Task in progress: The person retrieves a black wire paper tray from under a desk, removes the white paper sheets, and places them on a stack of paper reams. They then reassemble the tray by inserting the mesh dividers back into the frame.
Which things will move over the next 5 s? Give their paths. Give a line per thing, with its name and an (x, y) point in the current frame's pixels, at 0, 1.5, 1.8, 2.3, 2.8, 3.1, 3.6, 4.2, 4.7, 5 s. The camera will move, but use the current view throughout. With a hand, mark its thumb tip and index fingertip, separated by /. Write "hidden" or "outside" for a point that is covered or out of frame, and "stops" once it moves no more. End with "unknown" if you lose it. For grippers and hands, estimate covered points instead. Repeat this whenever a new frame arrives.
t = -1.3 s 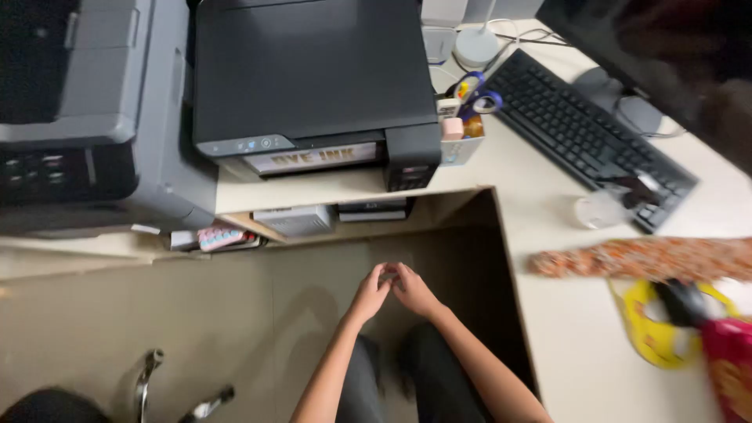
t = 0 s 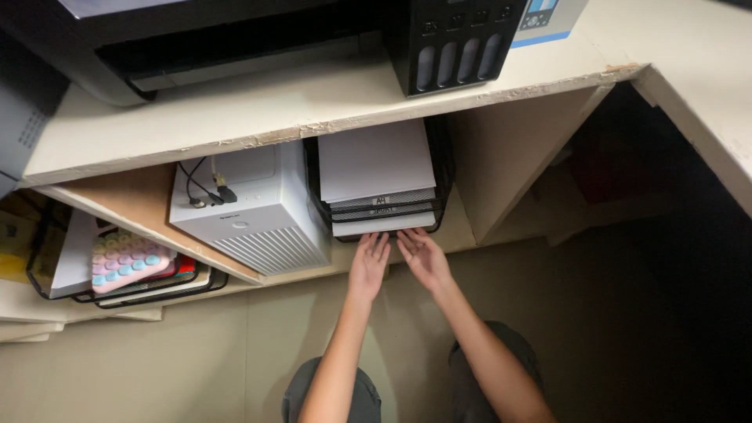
black wire paper tray: (378, 182) (371, 190) (378, 203) (393, 210) (404, 216) (410, 211) (406, 225) (406, 237) (430, 249) (431, 243)
thick stack of white paper: (375, 159) (371, 183) (375, 200) (387, 211) (394, 211) (398, 205) (393, 211) (390, 212) (406, 228) (407, 223)
left hand: (368, 243)/(369, 230) (380, 269)/(374, 269) (383, 291)/(376, 290) (391, 310)/(393, 312) (371, 312)/(369, 307) (342, 291)/(359, 284) (332, 286)/(349, 278) (328, 279)/(343, 271) (340, 290)/(348, 284) (330, 279)/(347, 279)
right hand: (417, 236)/(413, 223) (413, 259)/(418, 263) (414, 285)/(420, 287) (429, 305)/(433, 307) (436, 307)/(438, 309) (443, 303)/(438, 302) (477, 268)/(463, 265) (468, 255)/(450, 257) (488, 265)/(469, 265) (502, 255)/(488, 254)

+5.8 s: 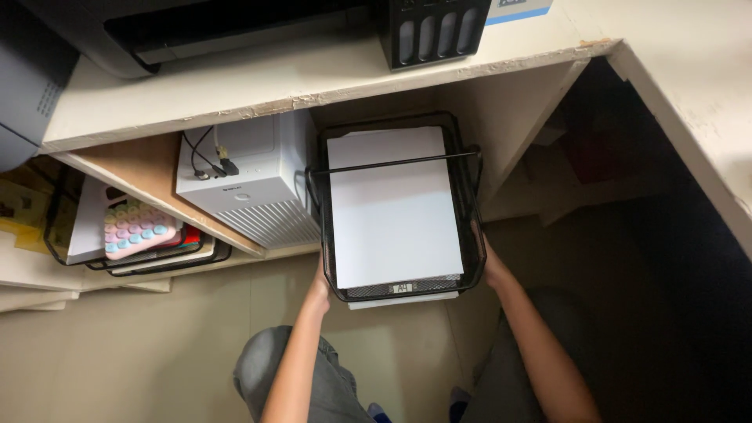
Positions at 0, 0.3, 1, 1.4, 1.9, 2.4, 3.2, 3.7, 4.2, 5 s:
black wire paper tray: (397, 211) (401, 217) (396, 223) (400, 226) (398, 226) (395, 233) (396, 266) (394, 325) outside hidden
thick stack of white paper: (394, 208) (398, 215) (391, 222) (396, 225) (394, 224) (393, 232) (393, 269) (390, 328) outside hidden
left hand: (324, 250)/(329, 243) (331, 248)/(346, 249) (329, 248)/(351, 251) (332, 248)/(353, 251) (333, 246)/(354, 246) (328, 254)/(347, 250) (317, 292)/(337, 286) (298, 353)/(323, 345) unknown
right hand: (476, 225)/(467, 225) (473, 229)/(459, 233) (467, 231)/(454, 233) (470, 234)/(453, 237) (467, 228)/(447, 236) (468, 241)/(447, 244) (482, 279)/(477, 283) (506, 350)/(505, 340) outside unknown

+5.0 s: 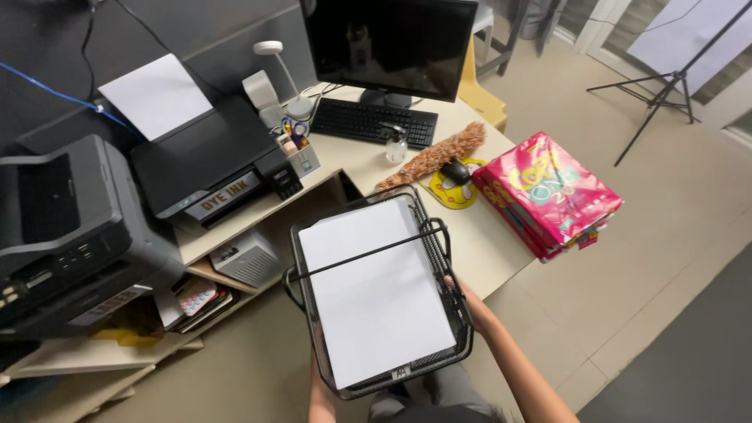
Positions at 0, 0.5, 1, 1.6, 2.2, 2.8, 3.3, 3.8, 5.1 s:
black wire paper tray: (378, 291) (391, 285) (412, 260) (413, 258) (407, 255) (404, 245) (406, 245) (414, 248) (416, 234)
thick stack of white paper: (375, 291) (389, 285) (409, 257) (410, 255) (405, 254) (402, 243) (404, 243) (412, 246) (411, 224)
left hand: (333, 331)/(346, 315) (338, 329)/(347, 319) (365, 298)/(374, 290) (370, 297)/(382, 287) (365, 306)/(379, 301) (364, 289)/(372, 285) (368, 289)/(379, 280) (377, 295)/(387, 285) (366, 296)/(361, 289)
right hand: (447, 277)/(440, 270) (455, 269)/(445, 267) (466, 235)/(458, 241) (461, 227)/(452, 224) (463, 224)/(453, 221) (471, 233)/(457, 248) (469, 241)/(464, 243) (476, 242)/(474, 243) (453, 235)/(446, 210)

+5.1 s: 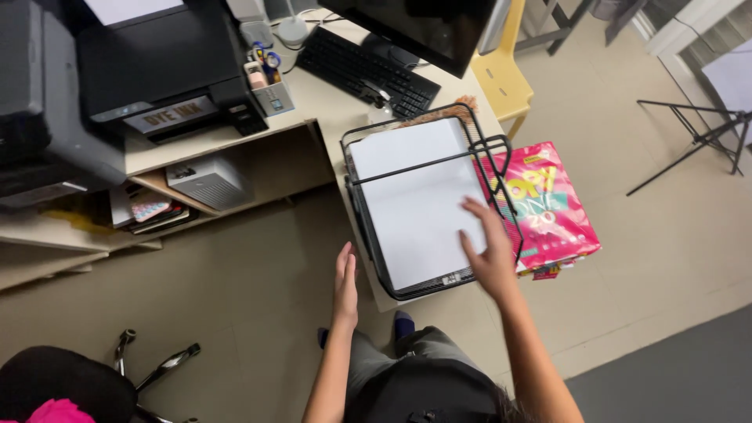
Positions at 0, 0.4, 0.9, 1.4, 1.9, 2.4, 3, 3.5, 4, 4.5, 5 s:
thick stack of white paper: (419, 203) (419, 203) (419, 203) (419, 203) (419, 203) (419, 203) (429, 204) (430, 203) (443, 203) (476, 261) (499, 288)
left hand: (348, 257)/(347, 243) (282, 273)/(279, 255) (184, 333)/(190, 319) (188, 317)/(192, 305) (235, 273)/(239, 253) (380, 263)/(376, 243) (426, 246)/(403, 229) (419, 239)/(401, 232) (412, 241)/(395, 232) (392, 242)/(394, 231) (407, 228)/(412, 210)
right hand: (460, 234)/(464, 205) (284, 302)/(271, 271) (191, 343)/(168, 315) (183, 331)/(168, 306) (232, 290)/(227, 254) (439, 240)/(438, 215) (476, 229)/(485, 198) (473, 223)/(485, 188) (492, 222)/(492, 183) (553, 272)/(543, 230) (577, 305)/(568, 259)

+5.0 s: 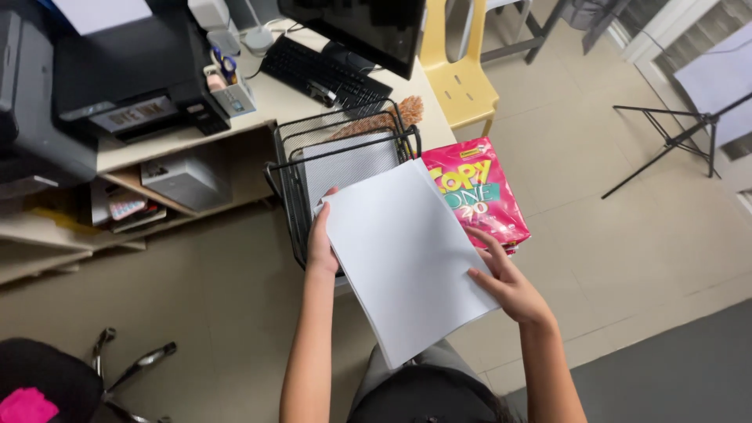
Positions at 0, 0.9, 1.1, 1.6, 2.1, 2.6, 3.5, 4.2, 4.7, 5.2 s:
thick stack of white paper: (407, 258) (510, 207) (518, 174) (511, 152) (511, 153) (517, 157) (514, 162) (510, 148) (498, 163) (481, 172)
left hand: (327, 204)/(337, 190) (492, 165)/(510, 155) (513, 146)/(525, 138) (507, 156)/(501, 140) (508, 170)/(514, 153) (513, 169)/(497, 163) (478, 171)/(469, 166) (496, 147)/(485, 135) (492, 168)/(481, 155) (462, 168)/(449, 172)
right hand: (471, 271)/(469, 231) (527, 227)/(523, 214) (529, 195)/(523, 184) (521, 166)/(516, 156) (521, 171)/(516, 146) (535, 162)/(525, 135) (566, 138)/(569, 96) (523, 155)/(518, 151) (514, 165)/(506, 163) (504, 173)/(502, 172)

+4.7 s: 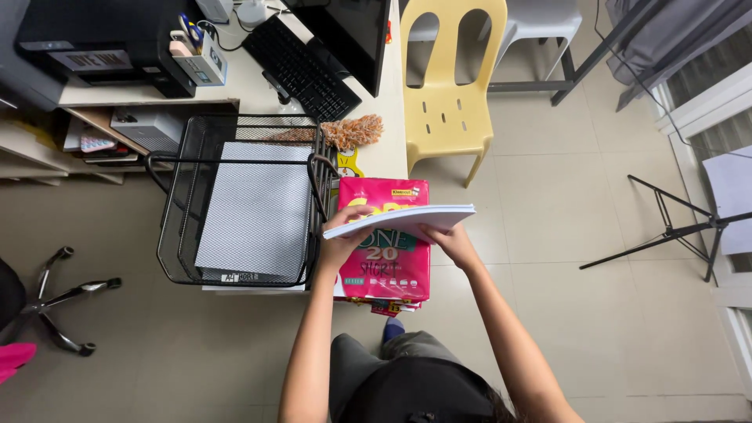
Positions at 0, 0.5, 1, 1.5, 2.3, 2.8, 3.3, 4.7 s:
thick stack of white paper: (398, 220) (391, 221) (387, 229) (382, 228) (373, 239) stops
thin set of white paper sheets: (255, 209) (255, 209) (255, 209) (255, 209) (255, 209) (267, 212) (264, 216) (291, 275)
left hand: (374, 227)/(368, 210) (369, 213)/(360, 213) (364, 230)/(336, 213) (363, 235)/(337, 217) (263, 295)/(271, 287) (250, 274)/(225, 250) (240, 276)/(231, 254) (249, 318)/(275, 322)
right hand: (423, 225)/(421, 219) (413, 229)/(420, 226) (420, 231)/(428, 226) (416, 241)/(431, 223) (313, 296)/(314, 282) (301, 284)/(325, 256) (316, 268)/(311, 280) (336, 311)/(342, 299)

